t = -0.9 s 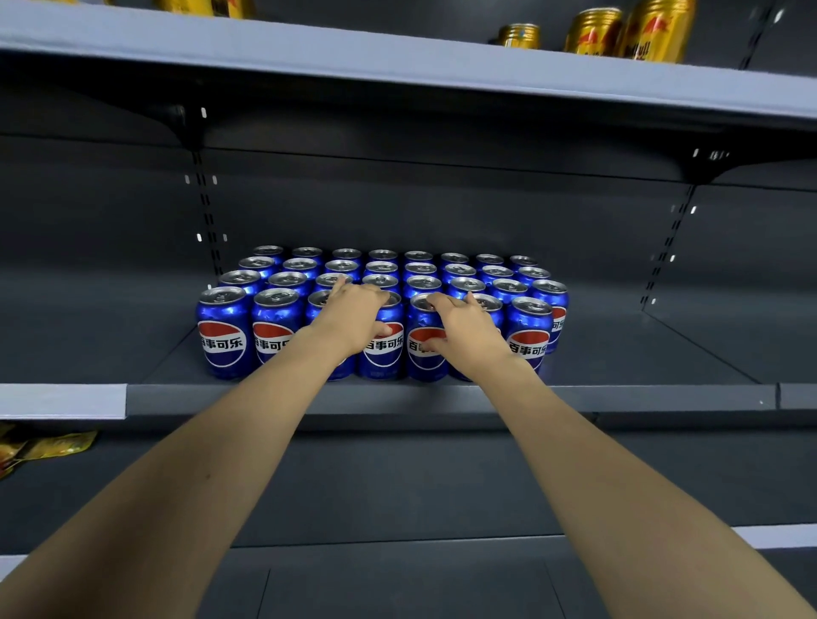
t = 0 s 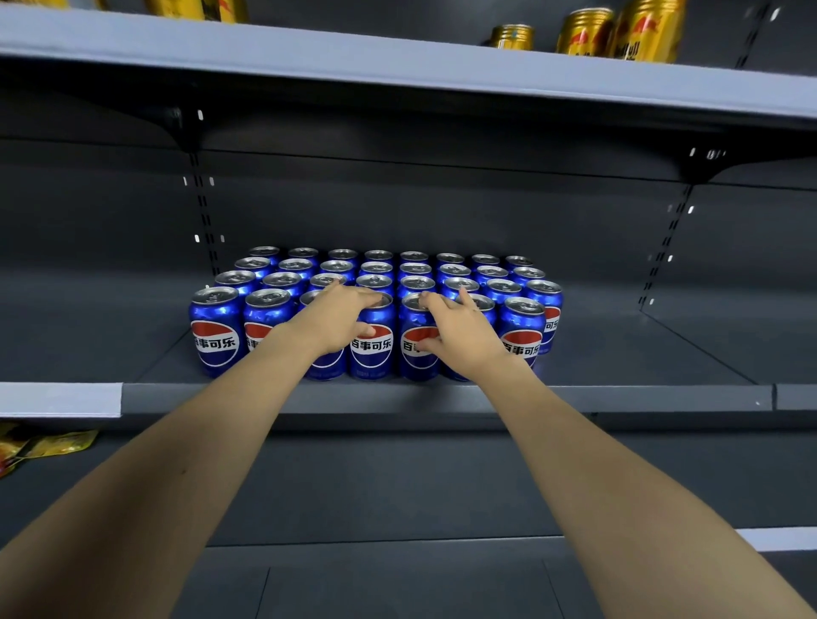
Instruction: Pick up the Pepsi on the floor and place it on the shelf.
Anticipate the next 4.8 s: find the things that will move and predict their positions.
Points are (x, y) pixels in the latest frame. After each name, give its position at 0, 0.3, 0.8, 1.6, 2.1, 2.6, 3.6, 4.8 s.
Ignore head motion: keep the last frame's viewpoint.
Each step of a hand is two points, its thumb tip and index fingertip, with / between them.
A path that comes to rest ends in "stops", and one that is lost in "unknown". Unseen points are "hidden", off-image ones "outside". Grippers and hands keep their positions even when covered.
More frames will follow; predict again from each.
left hand: (372, 329)/(385, 292) (378, 328)/(382, 287) (476, 334)/(468, 271) (482, 317)/(483, 293) (481, 337)/(473, 291) (343, 349)/(344, 271) (215, 326)/(228, 277) (274, 332)/(267, 271)
right hand: (418, 338)/(422, 301) (416, 340)/(420, 291) (482, 351)/(495, 272) (515, 361)/(519, 297) (500, 362)/(521, 288) (372, 346)/(391, 279) (301, 344)/(322, 281) (304, 339)/(330, 265)

